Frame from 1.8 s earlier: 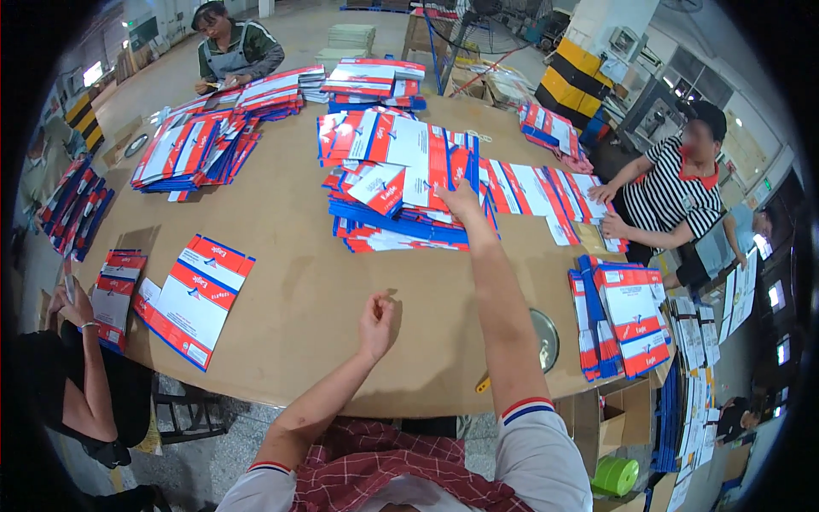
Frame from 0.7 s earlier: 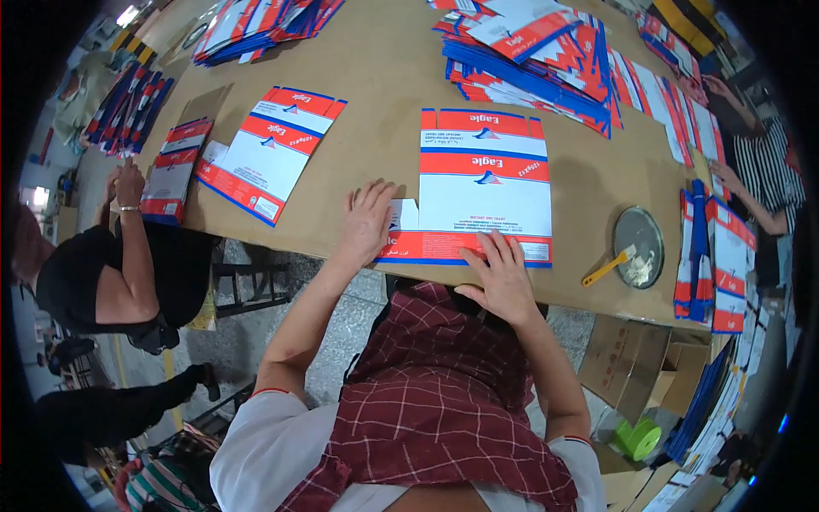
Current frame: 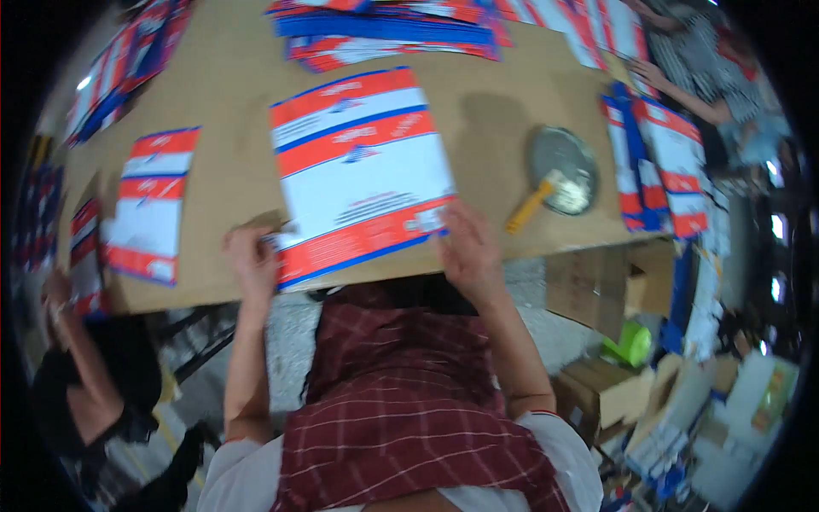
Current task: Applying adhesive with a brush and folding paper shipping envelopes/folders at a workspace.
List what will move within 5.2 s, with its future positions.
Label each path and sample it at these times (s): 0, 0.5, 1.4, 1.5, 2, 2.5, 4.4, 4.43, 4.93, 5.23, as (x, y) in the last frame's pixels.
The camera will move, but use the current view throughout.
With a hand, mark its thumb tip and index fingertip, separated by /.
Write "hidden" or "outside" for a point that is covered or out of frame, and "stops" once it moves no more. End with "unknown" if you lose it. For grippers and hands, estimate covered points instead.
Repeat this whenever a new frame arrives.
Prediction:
yellow-handled glue brush: (532, 205) (569, 205) (592, 213) (595, 214) (591, 214) (499, 186) (308, 202) (309, 201) (301, 206) (303, 190)
flat red, white and blue Eagle carton: (362, 177) (382, 173) (368, 181) (369, 182) (371, 181) (377, 170) hidden hidden (370, 171) (368, 172)
left hand: (264, 245)/(267, 233) (278, 245)/(283, 239) (261, 252)/(266, 241) (261, 252)/(266, 240) (263, 250)/(267, 240) (273, 253)/(278, 244) unknown
right hand: (439, 245)/(439, 216) (562, 219)/(562, 209) (590, 205)/(585, 214) (592, 205)/(585, 216) (595, 209)/(587, 218) (542, 182)/(523, 188) (319, 223)/(335, 237) (320, 222)/(336, 236) (315, 229)/(330, 238) (329, 203)/(340, 224)

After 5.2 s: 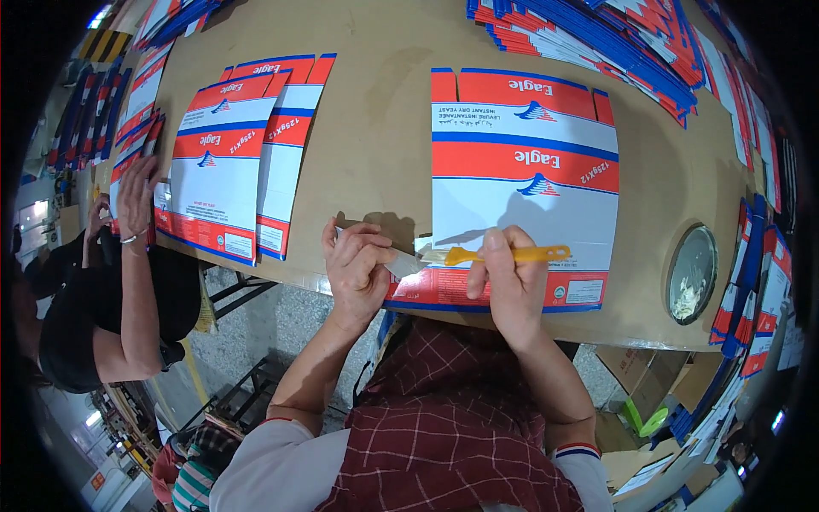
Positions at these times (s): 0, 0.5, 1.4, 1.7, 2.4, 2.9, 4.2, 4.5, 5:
yellow-handled glue brush: (493, 255) (497, 238) (483, 245) (486, 244) (483, 244) (476, 236) (488, 250) (522, 236) (530, 228)
left hand: (377, 258)/(388, 259) (376, 259)/(388, 259) (372, 256)/(386, 257) (371, 257)/(387, 256) (374, 259)/(387, 259) (371, 257)/(383, 255) (375, 255)/(387, 256) (378, 248)/(387, 239) (403, 267)/(420, 244)
right hand: (484, 238)/(484, 264) (515, 219)/(496, 239) (480, 233)/(469, 250) (486, 231)/(473, 248) (478, 232)/(470, 249) (479, 227)/(469, 244) (486, 239)/(477, 254) (545, 222)/(529, 234) (557, 213)/(542, 224)

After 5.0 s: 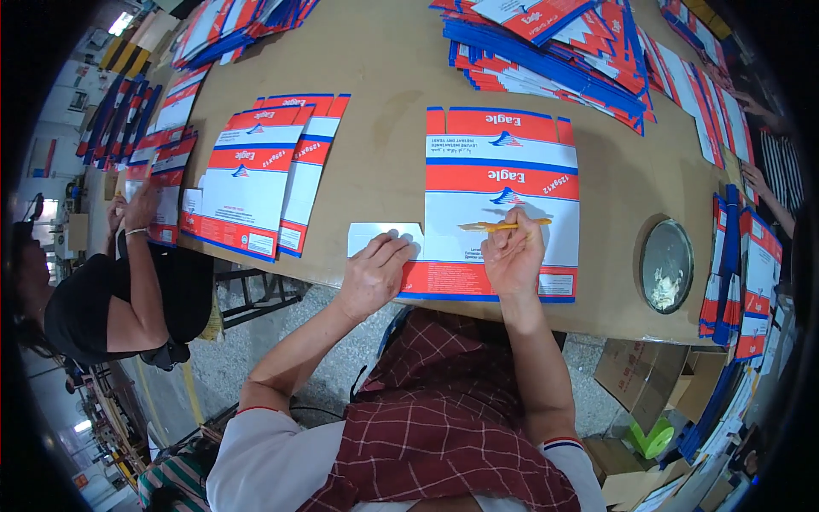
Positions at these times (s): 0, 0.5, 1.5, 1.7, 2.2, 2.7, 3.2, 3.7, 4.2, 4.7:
yellow-handled glue brush: (502, 227) (576, 260) (573, 284) (575, 266) (666, 393) (653, 379) (664, 404) (491, 250) (521, 239) (456, 282)
flat red, white and blue Eagle carton: (531, 13) (531, 13) (494, 142) (497, 128) hidden outside outside (495, 204) (487, 197) (487, 197)
left hand: (398, 267)/(412, 245) (394, 178)/(400, 155) (355, 251)/(369, 233) (344, 235)/(355, 218) (422, 5)/outside (507, 36)/outside (443, 36)/(463, 6) (382, 290)/(385, 262) (380, 254)/(386, 223) (376, 268)/(381, 263)
right hand: (524, 213)/(511, 222) (600, 254)/(588, 257) (540, 287)/(556, 279) (528, 267)/(553, 266) (630, 392)/(655, 385) (618, 385)/(641, 370) (632, 403)/(656, 389) (471, 263)/(482, 248) (558, 238)/(528, 230) (446, 283)/(447, 281)

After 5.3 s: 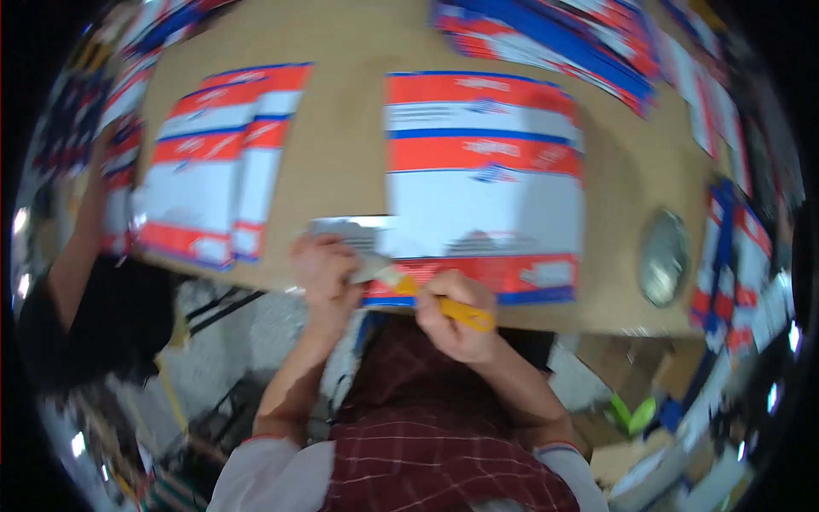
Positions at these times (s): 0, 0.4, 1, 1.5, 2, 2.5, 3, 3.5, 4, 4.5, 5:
yellow-handled glue brush: (435, 300) (674, 312) (665, 295) (662, 306) (643, 283) (434, 239) (427, 247) (409, 248) (427, 231) (422, 230) (429, 229)
flat red, white and blue Eagle carton: (484, 189) (475, 195) (472, 194) (477, 196) (466, 196) (466, 184) (464, 183) (466, 183) stops
left hand: (347, 272)/(346, 266) (322, 268)/(321, 265) (322, 263)/(318, 262) (327, 262)/(324, 263) (317, 273)/(318, 267) (335, 272)/(337, 268) (336, 272)/(338, 268) (339, 264)/(338, 267) unknown
right hand: (426, 296)/(435, 295) (679, 309)/(672, 309) (669, 286)/(659, 291) (667, 297)/(655, 304) (661, 288)/(653, 292) (408, 232)/(419, 247) (398, 241)/(414, 252) (388, 243)/(406, 253) (405, 224)/(416, 242) stops

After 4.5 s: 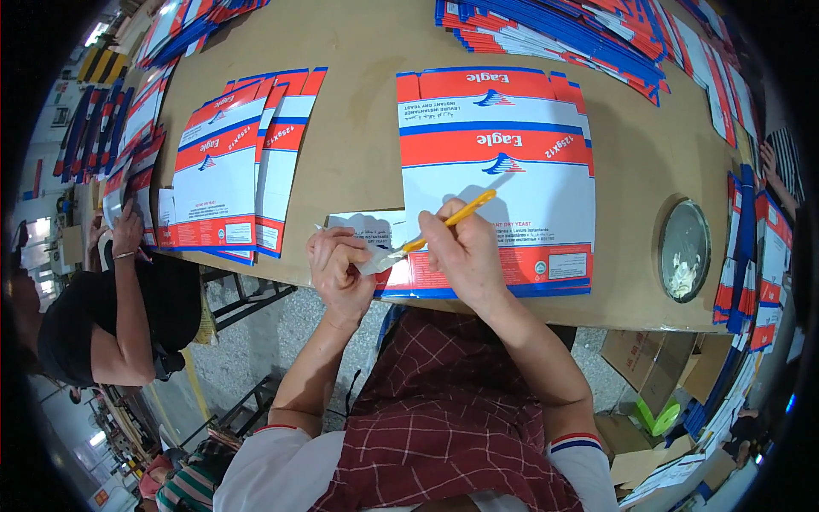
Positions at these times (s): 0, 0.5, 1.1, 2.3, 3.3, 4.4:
yellow-handled glue brush: (448, 223) (454, 221) (461, 216) (487, 212) (503, 216) (500, 235)
flat red, white and blue Eagle carton: hidden hidden hidden hidden outside (477, 167)
left hand: (365, 260)/(361, 259) (362, 260)/(358, 259) (361, 261)/(357, 259) (364, 251)/(362, 247) outside (371, 243)/(375, 209)
right hand: (428, 216)/(438, 235) (430, 212)/(443, 237) (442, 206)/(448, 230) (501, 189)/(496, 208) (521, 193)/(513, 214) (525, 217)/(514, 230)

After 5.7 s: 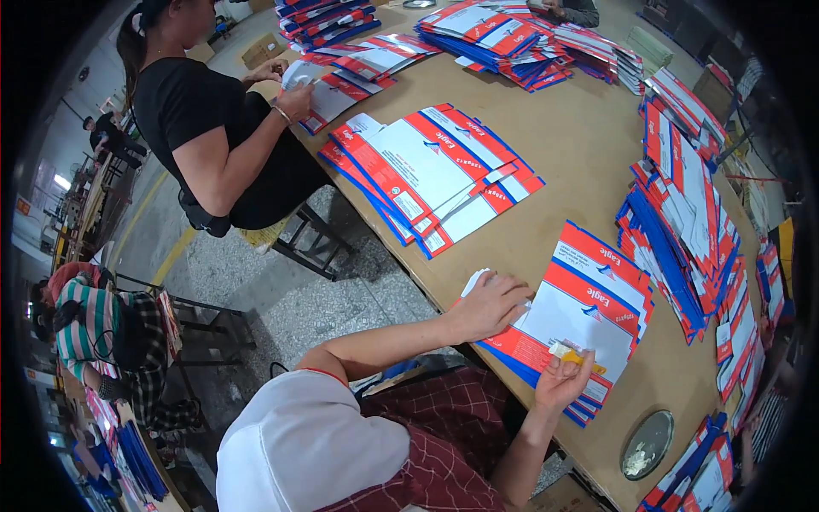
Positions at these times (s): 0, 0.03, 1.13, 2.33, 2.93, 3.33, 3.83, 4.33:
yellow-handled glue brush: (576, 358) (575, 360) outside outside outside outside outside outside
left hand: (520, 308)/(527, 294) (518, 307)/(526, 293) (314, 419)/(317, 412) (385, 386)/(386, 389) (436, 402)/(433, 407) (461, 393)/(459, 393) (562, 497)/(554, 474) unknown
right hand: (592, 354)/(584, 351) (591, 354)/(583, 354) outside outside outside outside outside outside

